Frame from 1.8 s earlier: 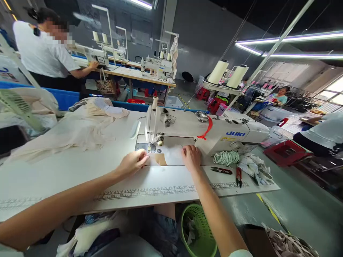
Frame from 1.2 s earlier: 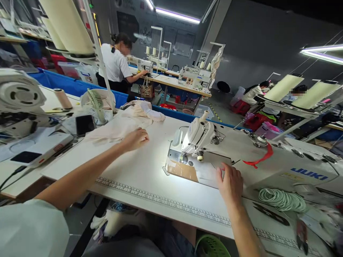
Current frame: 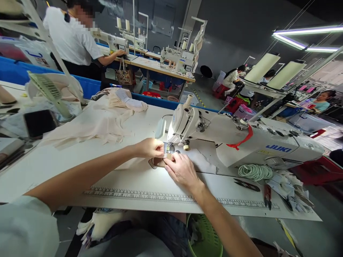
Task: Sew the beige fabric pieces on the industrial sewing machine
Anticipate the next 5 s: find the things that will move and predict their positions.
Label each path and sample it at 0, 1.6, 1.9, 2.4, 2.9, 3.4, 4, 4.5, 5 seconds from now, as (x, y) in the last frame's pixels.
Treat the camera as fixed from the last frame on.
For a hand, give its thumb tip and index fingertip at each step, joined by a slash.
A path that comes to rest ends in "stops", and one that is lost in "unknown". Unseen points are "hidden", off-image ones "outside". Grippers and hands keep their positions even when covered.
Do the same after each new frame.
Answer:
beige fabric piece: (138, 157) (148, 159) (149, 156) (149, 156) (149, 156) (147, 159) (133, 176) (118, 173) (106, 160)
small white fabric piece: (180, 158) (177, 161) (184, 155) (183, 155) (181, 154) (181, 154) (161, 159) (161, 167) (160, 162)
left hand: (162, 154)/(159, 155) (161, 165)/(162, 165) (164, 159)/(165, 159) unknown
right hand: (165, 164)/(165, 162) (167, 162)/(164, 159) (179, 154)/(175, 152) (179, 154)/(175, 154) (179, 148)/(179, 155) (180, 150)/(179, 157) (156, 161)/(162, 155) (163, 162)/(164, 167) (171, 157)/(168, 159)

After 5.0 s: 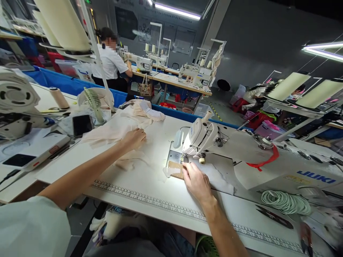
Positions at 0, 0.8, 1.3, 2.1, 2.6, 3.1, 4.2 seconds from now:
beige fabric piece: (115, 132) (118, 133) (126, 132) (134, 139) (131, 136) (127, 161) (138, 154)
left hand: (144, 138)/(143, 140) (141, 132)/(142, 135) (144, 122)/(146, 125) (158, 136)/(156, 136) (153, 129)/(152, 127) (151, 165)/(150, 162) (156, 149)/(153, 151)
right hand: (185, 168)/(182, 169) (188, 168)/(183, 168) (189, 167)/(183, 166) (189, 167)/(183, 167) (187, 169)/(182, 171) (181, 175)/(176, 176) (176, 175)/(176, 172)

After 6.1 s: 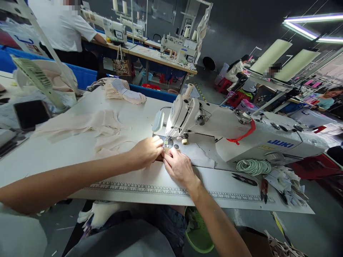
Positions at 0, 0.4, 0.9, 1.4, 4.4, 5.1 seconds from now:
small white fabric piece: (167, 153) (167, 153) (176, 147) (175, 146) hidden hidden
left hand: (157, 152)/(158, 154) (158, 160)/(160, 158) (162, 153)/(160, 154) (163, 154)/(159, 155) (149, 223)/(160, 219) (190, 152)/(188, 155)
right hand: (164, 158)/(163, 157) (167, 156)/(164, 153) (179, 151)/(174, 149) (178, 148)/(174, 148) (197, 147)/(197, 145) (199, 147)/(195, 143)

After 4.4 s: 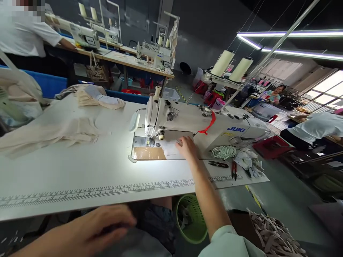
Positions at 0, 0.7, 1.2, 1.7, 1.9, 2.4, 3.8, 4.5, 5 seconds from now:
beige fabric piece: (64, 133) (64, 133) (64, 133) (63, 134) (63, 135) (102, 145) (125, 156) (127, 155) (129, 154)
small white fabric piece: (173, 148) (175, 147) (169, 149) (169, 149) (169, 149) (156, 153) (152, 152) (159, 145) (159, 145)
left hand: (134, 217)/(144, 211) (169, 148)/(169, 150) (121, 144)/(122, 146) (100, 131)/(99, 131) (97, 131)/(99, 131) (124, 144)/(122, 148) (138, 151)/(138, 156) (143, 153)/(145, 152) (145, 152)/(148, 151)
right hand: (178, 143)/(177, 142) (179, 143)/(176, 140) (175, 141)/(173, 138) (179, 141)/(175, 137) (179, 141)/(174, 138) (144, 160)/(142, 156) (143, 158)/(144, 158) (156, 148)/(154, 144) (157, 147)/(155, 146)

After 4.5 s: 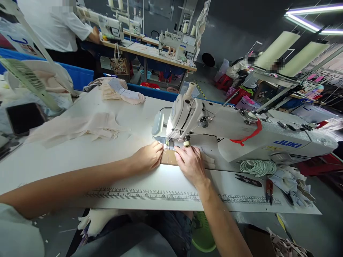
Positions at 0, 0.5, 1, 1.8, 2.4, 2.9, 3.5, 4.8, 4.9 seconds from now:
beige fabric piece: (146, 158) (148, 158) (149, 155) (130, 155) (100, 183) (106, 154) stops
beige fabric piece: hidden hidden hidden hidden (74, 129) (84, 130) (111, 168) (140, 163) (140, 164)
small white fabric piece: (180, 150) (180, 149) (183, 148) (160, 149) (154, 165) (159, 159) (157, 161) (167, 154) (168, 154)
left hand: (161, 156)/(163, 154) (163, 155)/(166, 153) (163, 154)/(163, 154) (150, 142)/(147, 148) (121, 153)/(118, 157) (122, 128)/(123, 132) (127, 150)/(125, 154) (159, 149)/(157, 152) (159, 149)/(158, 151)
right hand: (176, 153)/(173, 147) (177, 151)/(174, 149) (181, 143)/(182, 151) (165, 154)/(164, 158) (159, 156)/(158, 159) (174, 155)/(170, 155) (172, 168)/(162, 165) (170, 160)/(163, 153) (169, 160)/(163, 153)

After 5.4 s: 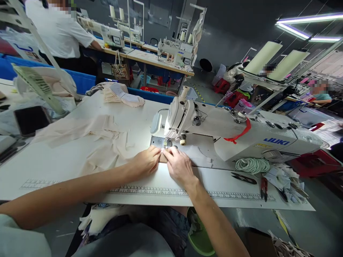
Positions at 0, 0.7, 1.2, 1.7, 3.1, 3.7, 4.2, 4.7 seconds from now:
beige fabric piece: (138, 164) (140, 156) (139, 154) (139, 153) hidden hidden hidden hidden
small white fabric piece: (166, 153) (176, 148) (177, 148) (176, 148) hidden hidden hidden hidden
left hand: (159, 159)/(162, 158) (161, 152)/(162, 154) (161, 152)/(162, 153) (161, 149)/(162, 150) unknown
right hand: (170, 157)/(163, 152) (178, 148)/(174, 147) (177, 143)/(176, 151) (178, 143)/(177, 153) (147, 218)/(147, 220) (199, 153)/(197, 155) (199, 155)/(198, 156) (199, 156)/(198, 157)

